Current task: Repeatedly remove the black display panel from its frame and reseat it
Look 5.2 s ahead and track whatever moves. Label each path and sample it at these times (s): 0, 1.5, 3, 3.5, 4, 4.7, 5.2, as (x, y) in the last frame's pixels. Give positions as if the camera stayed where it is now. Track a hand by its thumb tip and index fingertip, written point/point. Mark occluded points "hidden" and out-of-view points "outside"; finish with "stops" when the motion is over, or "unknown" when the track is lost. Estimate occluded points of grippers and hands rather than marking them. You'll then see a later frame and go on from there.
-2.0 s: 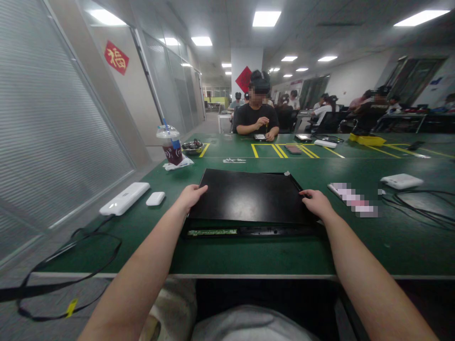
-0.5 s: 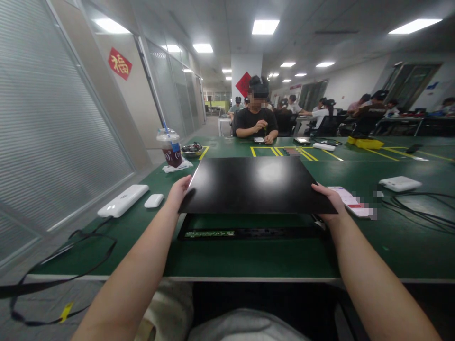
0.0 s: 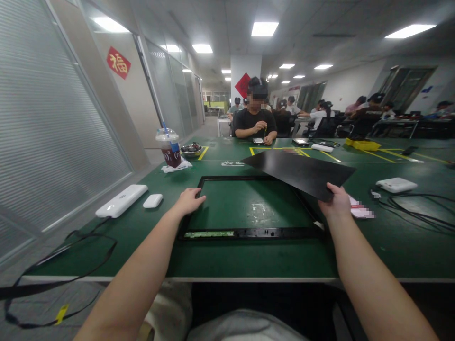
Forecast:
black display panel: (302, 172) (327, 184) (324, 183) (305, 169) (258, 183) (250, 172) (251, 190)
left hand: (205, 197)/(204, 193) (206, 204)/(203, 196) (206, 204)/(204, 196) (203, 188)/(201, 186) (191, 177)/(199, 178) (192, 176)/(190, 170) (205, 185)/(197, 182)
right hand: (325, 185)/(333, 179) (330, 193)/(333, 186) (328, 192)/(336, 190) (328, 185)/(331, 180) unknown

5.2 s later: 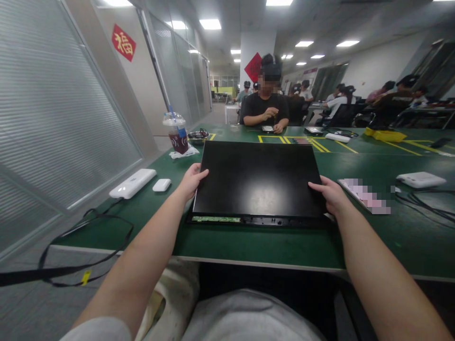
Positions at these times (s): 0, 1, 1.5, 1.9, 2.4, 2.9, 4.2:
black display panel: (259, 178) (259, 183) (258, 185) (256, 190) stops
left hand: (212, 171)/(204, 168) (215, 178)/(207, 173) (214, 180)/(208, 178) (215, 185)/(207, 179) (216, 188)/(209, 183) (216, 188)/(209, 183) (211, 186)/(210, 179)

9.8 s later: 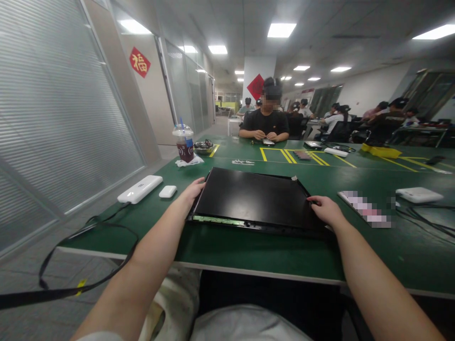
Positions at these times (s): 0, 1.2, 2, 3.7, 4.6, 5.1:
black display panel: (255, 196) (256, 197) (263, 182) hidden (334, 180) (285, 182)
right hand: (311, 205)/(306, 201) (306, 201)/(306, 197) (320, 188)/(310, 180) unknown

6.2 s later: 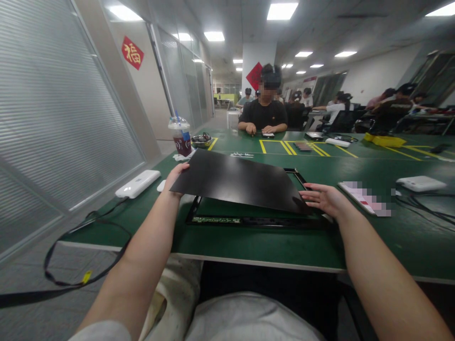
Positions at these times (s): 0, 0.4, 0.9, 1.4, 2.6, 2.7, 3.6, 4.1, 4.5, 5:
black display panel: (238, 179) (244, 178) (251, 184) (254, 186) (255, 190) (256, 190) (255, 190) (257, 193) stops
left hand: (190, 167)/(195, 160) (194, 168)/(199, 161) (203, 172)/(203, 168) (206, 176)/(205, 172) (208, 182)/(207, 179) (208, 182)/(207, 179) (215, 182)/(208, 182) (212, 186)/(206, 186) (213, 187)/(206, 188) (208, 185)/(206, 183)
right hand: (308, 189)/(304, 185) (312, 187)/(313, 183) (315, 188)/(317, 188) (316, 187)/(316, 189) (320, 189)/(316, 186) (320, 189)/(316, 187) (307, 197)/(304, 193) stops

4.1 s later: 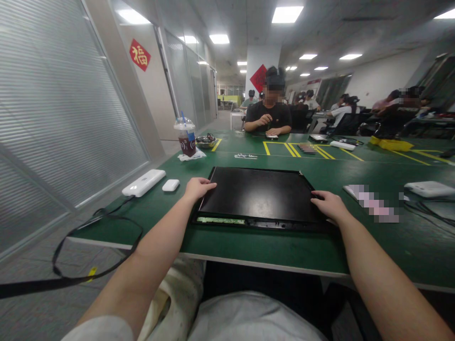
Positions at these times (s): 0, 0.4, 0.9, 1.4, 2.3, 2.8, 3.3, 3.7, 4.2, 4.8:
left hand: (217, 186)/(211, 186) (217, 187)/(211, 188) (212, 185)/(211, 184) (207, 187)/(208, 184) (207, 186)/(209, 183) (208, 186)/(210, 184) (207, 184)/(212, 183) (209, 179)/(209, 173) (213, 178)/(207, 171) (216, 173)/(214, 174)

